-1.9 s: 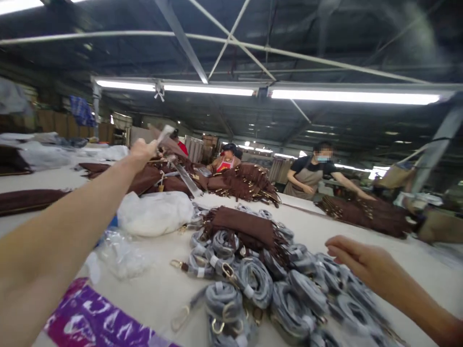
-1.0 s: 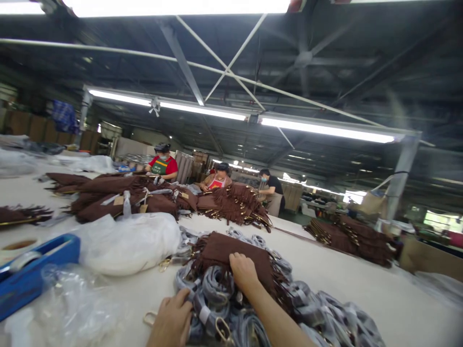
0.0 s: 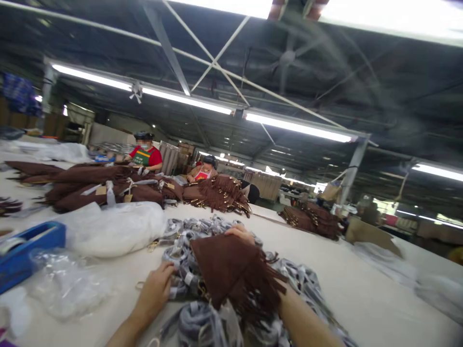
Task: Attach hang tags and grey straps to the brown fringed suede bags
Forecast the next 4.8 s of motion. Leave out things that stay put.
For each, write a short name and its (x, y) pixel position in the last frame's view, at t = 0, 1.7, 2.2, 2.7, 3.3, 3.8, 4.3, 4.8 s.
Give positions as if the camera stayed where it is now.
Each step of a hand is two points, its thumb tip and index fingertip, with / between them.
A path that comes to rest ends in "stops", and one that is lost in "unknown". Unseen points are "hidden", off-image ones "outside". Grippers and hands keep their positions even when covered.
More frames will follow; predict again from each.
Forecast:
brown fringed suede bag: (231, 270) hidden (220, 283) stops
right hand: (237, 238)/(226, 236) outside outside outside outside outside outside outside

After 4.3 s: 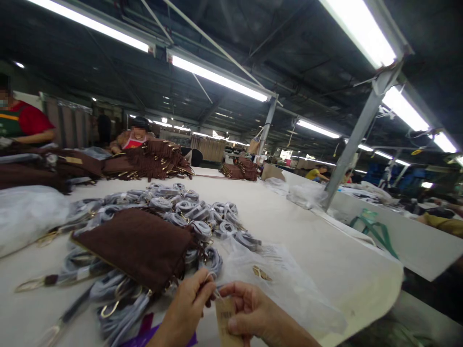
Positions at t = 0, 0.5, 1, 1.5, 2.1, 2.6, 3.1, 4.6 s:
brown fringed suede bag: (139, 246) (139, 246) (139, 246) (139, 246) (139, 246) (146, 251) (145, 260) (143, 264)
brown paper hang tag: (229, 321) (215, 334) (225, 318) hidden hidden hidden hidden hidden
left hand: (220, 282)/(211, 297) (221, 292)/(209, 306) (216, 301)/(219, 281) unknown
right hand: (230, 341)/(218, 303) (220, 315)/(209, 304) (232, 274)/(231, 286) (217, 280)/(210, 283) (182, 303)/(175, 307) (173, 308)/(175, 312) (172, 317)/(175, 325) (173, 315)/(171, 315)

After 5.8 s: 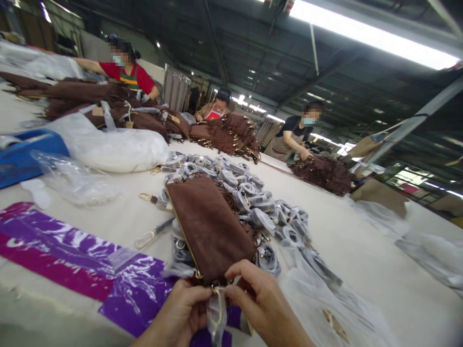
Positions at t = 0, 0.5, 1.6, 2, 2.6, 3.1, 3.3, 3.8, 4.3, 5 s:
brown fringed suede bag: (211, 227) (203, 227) (201, 225) stops
left hand: (220, 292)/(223, 279) (181, 324)/(177, 325) (192, 273)/(192, 286) (186, 281)/(193, 290) (187, 281)/(188, 297) (186, 278)/(186, 291) (185, 278)/(186, 291) (187, 278)/(187, 293) (186, 280)/(186, 281) (202, 299)/(209, 320)
right hand: (227, 287)/(225, 288) (204, 300)/(191, 289) (207, 281)/(196, 277) (207, 273)/(202, 282) (199, 269)/(196, 279) (200, 276)/(195, 268) (202, 276)/(197, 268) (203, 279)/(196, 272) (209, 290)/(207, 297) (210, 280)/(202, 282)

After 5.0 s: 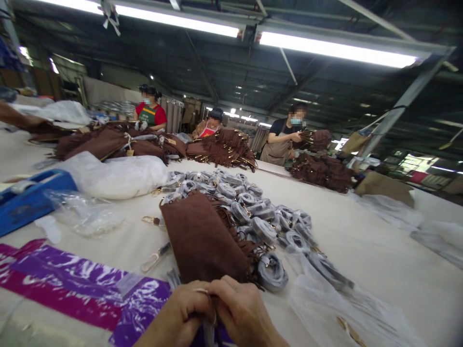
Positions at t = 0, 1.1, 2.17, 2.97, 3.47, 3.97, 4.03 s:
brown fringed suede bag: (203, 238) (197, 229) (195, 225) (201, 221) (204, 218) stops
left hand: (207, 316)/(215, 337) (228, 259)/(250, 237) unknown
right hand: (214, 296)/(207, 299) (221, 309)/(221, 271) (226, 262)/(224, 256) unknown

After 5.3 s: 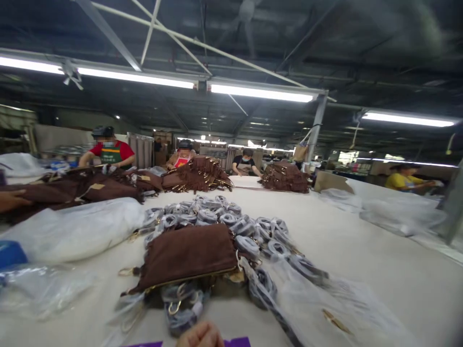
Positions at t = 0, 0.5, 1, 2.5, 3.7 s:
coiled grey strap: (184, 307) (184, 307) (183, 295) (186, 316) (186, 316)

